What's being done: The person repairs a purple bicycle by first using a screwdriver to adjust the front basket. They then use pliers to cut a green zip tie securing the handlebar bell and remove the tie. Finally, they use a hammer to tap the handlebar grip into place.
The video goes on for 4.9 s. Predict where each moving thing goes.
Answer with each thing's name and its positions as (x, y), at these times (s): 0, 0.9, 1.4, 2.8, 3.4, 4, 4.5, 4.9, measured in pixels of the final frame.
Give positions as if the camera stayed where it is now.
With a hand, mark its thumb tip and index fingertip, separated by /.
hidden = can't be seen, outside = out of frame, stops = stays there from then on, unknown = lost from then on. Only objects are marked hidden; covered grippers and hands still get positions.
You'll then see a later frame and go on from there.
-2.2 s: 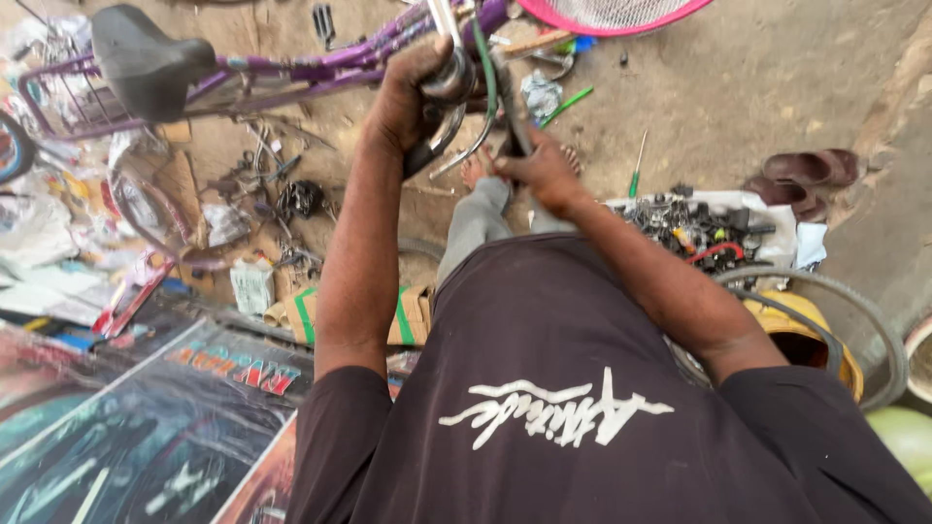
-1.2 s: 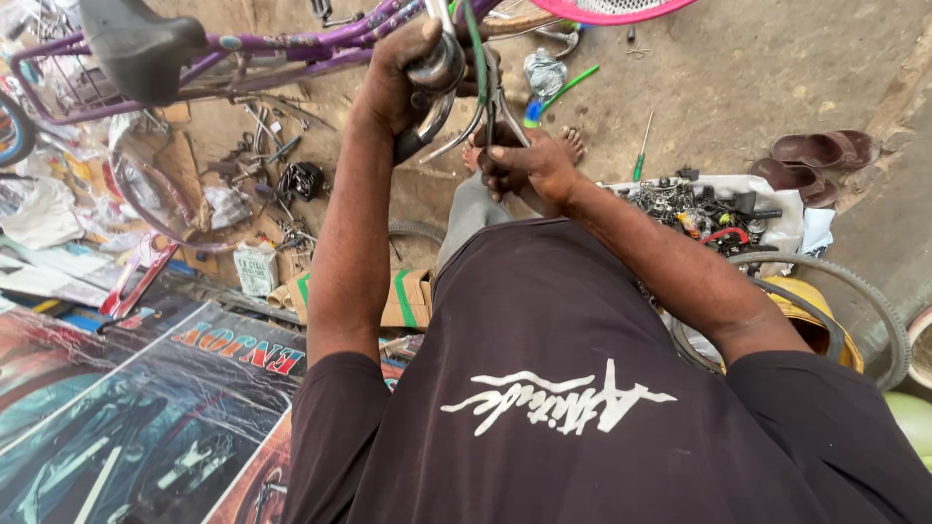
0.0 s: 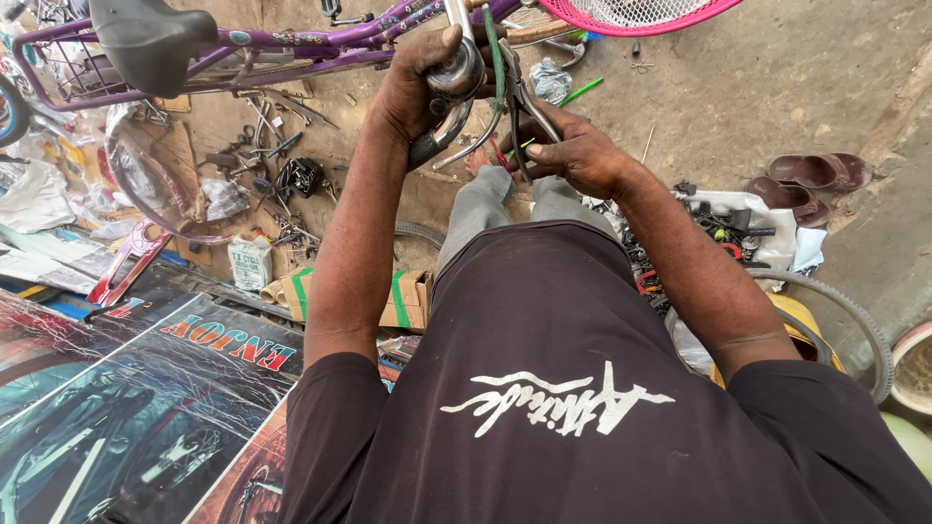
metal pliers: (521, 105) (516, 84) (516, 81) (516, 87) (517, 113) (505, 116) (523, 99) (519, 105)
right hand: (529, 149)/(514, 100) (520, 122)/(510, 81) (523, 115)/(513, 68) (514, 138)/(506, 98) (516, 146)/(517, 95) (496, 149)/(490, 132) (531, 153)/(512, 117) (509, 162)/(504, 124)

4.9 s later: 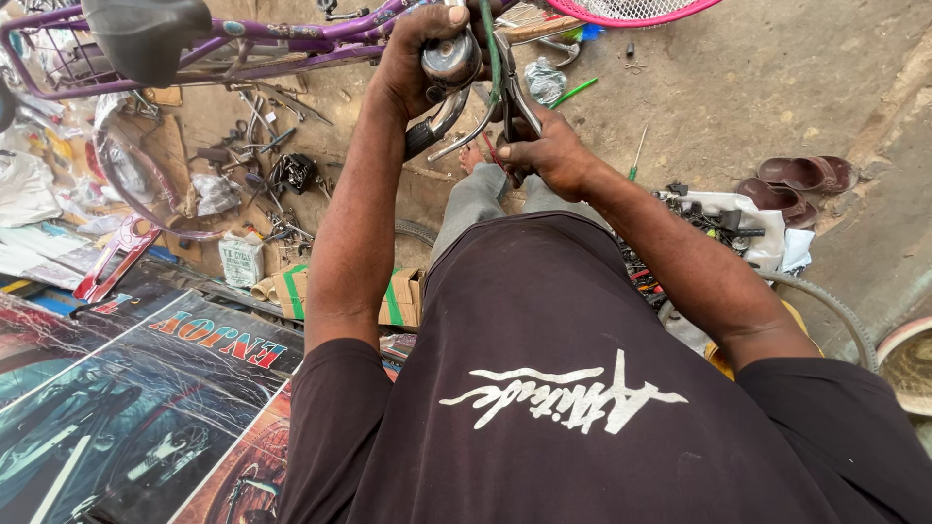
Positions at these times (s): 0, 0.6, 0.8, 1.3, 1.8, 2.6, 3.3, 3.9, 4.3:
metal pliers: (514, 99) (514, 91) (519, 88) (512, 75) (519, 93) (528, 92) (522, 91) stops
left hand: (454, 24)/(483, 16) (454, 22)/(489, 8) (451, 18)/(485, 11) (454, 21)/(484, 8) (469, 10)/(493, 29) outside (447, 8)/outside outside/(478, 33) outside/(467, 12)
right hand: (504, 156)/(499, 119) (502, 132)/(503, 103) (515, 128)/(508, 93) (505, 122)/(501, 101) (522, 132)/(503, 110) (534, 115)/(522, 104) (530, 147)/(515, 99) (522, 146)/(502, 108) (507, 147)/(494, 122)

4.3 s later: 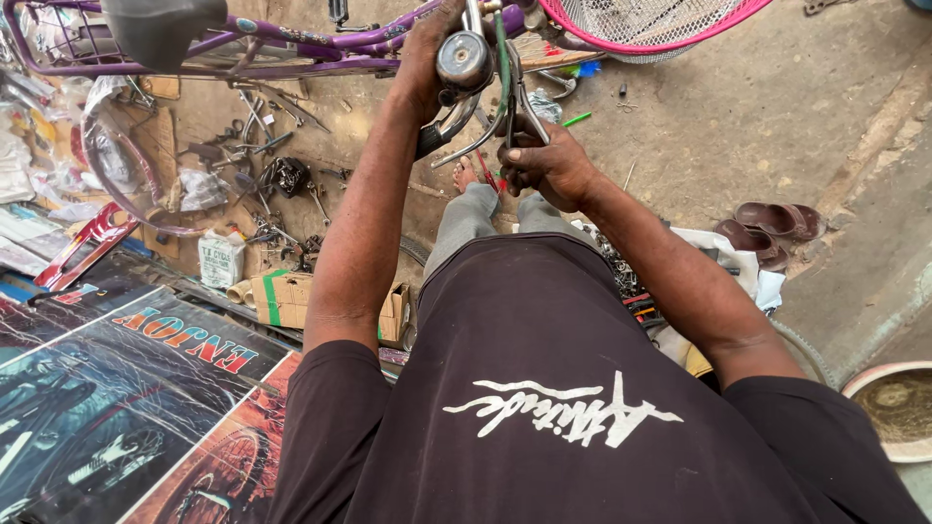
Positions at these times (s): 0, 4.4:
metal pliers: (520, 102) (575, 271)
right hand: (507, 156)/(496, 132) (566, 272)/(561, 261)

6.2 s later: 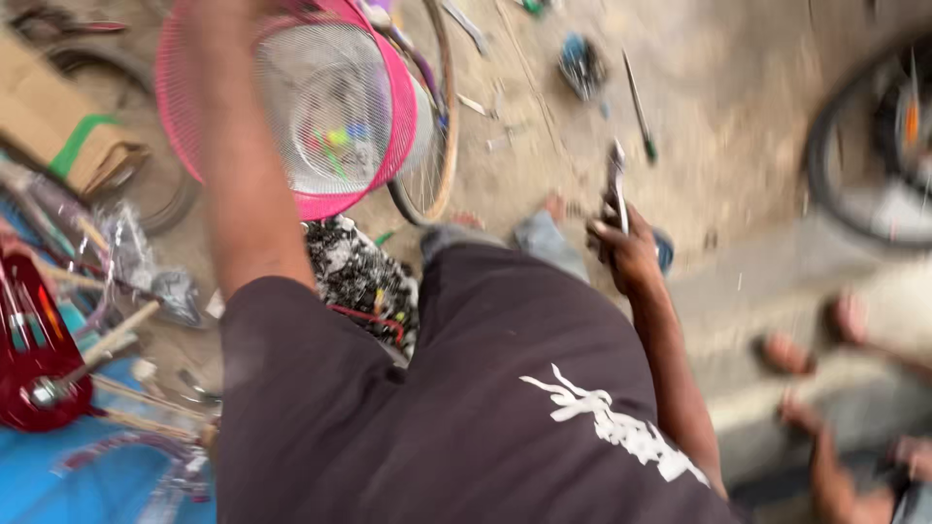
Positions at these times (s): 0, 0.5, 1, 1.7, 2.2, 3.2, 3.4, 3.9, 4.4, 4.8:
metal pliers: (617, 189) (636, 75) outside outside outside outside outside outside outside outside
right hand: (595, 227)/(601, 197) (646, 117)/(635, 100) outside outside outside outside outside outside outside outside

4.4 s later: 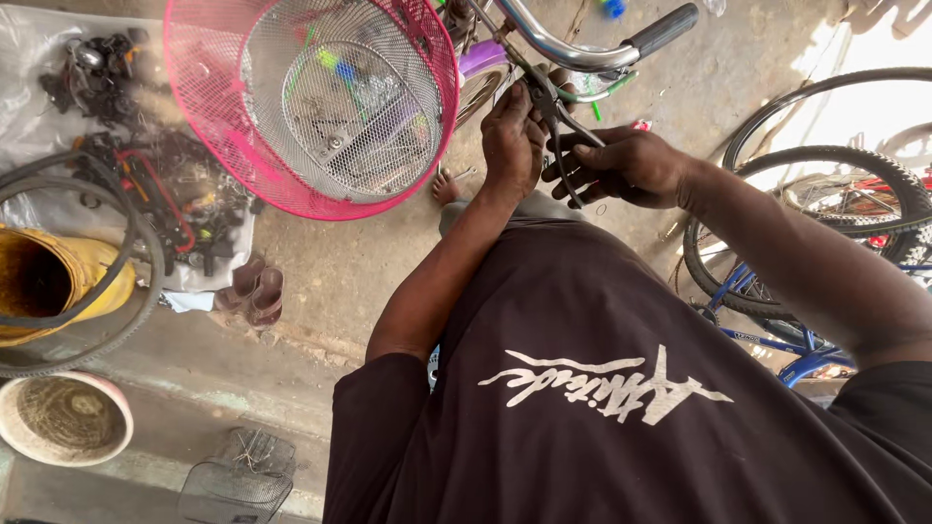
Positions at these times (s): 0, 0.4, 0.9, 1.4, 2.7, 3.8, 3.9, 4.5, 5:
metal pliers: (555, 119) (562, 118) (558, 112) (553, 111) (546, 97) (578, 112) stops
left hand: (518, 85)/(548, 71) (520, 88)/(552, 69) (519, 83)/(547, 65) (507, 82)/(542, 67) (492, 82)/(531, 74) (538, 100)/(559, 74) stops
right hand: (578, 145)/(555, 154) (569, 157)/(569, 160) (579, 134)/(557, 144) (558, 160)/(559, 148) (550, 141)/(551, 136) (602, 155)/(584, 124) (607, 155)/(584, 145) (608, 146)/(580, 151) (610, 157)/(593, 132)

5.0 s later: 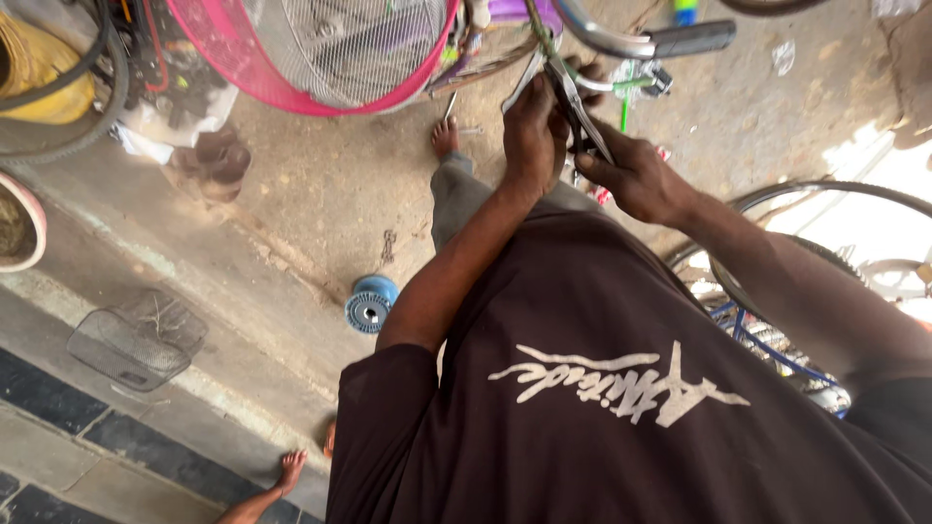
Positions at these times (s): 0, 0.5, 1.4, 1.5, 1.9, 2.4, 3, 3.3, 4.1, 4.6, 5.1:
metal pliers: (574, 108) (579, 119) (590, 115) (588, 116) (586, 110) (579, 117) (646, 158) (663, 150) (649, 93) (607, 114) (629, 118)
left hand: (538, 77)/(573, 57) (534, 84)/(574, 65) (528, 88)/(570, 69) (512, 88)/(551, 70) (532, 19)/(557, 28) (529, 22)/(556, 34) (556, 25)/(570, 41) (536, 127)/(529, 133) (611, 99)/(623, 73) (568, 124)/(583, 92) (593, 121)/(603, 84)
right hand: (584, 160)/(581, 129) (584, 166)/(591, 140) (604, 165)/(610, 138) (603, 154)/(613, 125) (600, 152)/(600, 100) (586, 164)/(575, 151) (635, 187)/(631, 189) (655, 190)/(650, 180) (677, 123)/(642, 103) (631, 145)/(626, 126) (655, 151)/(643, 147)

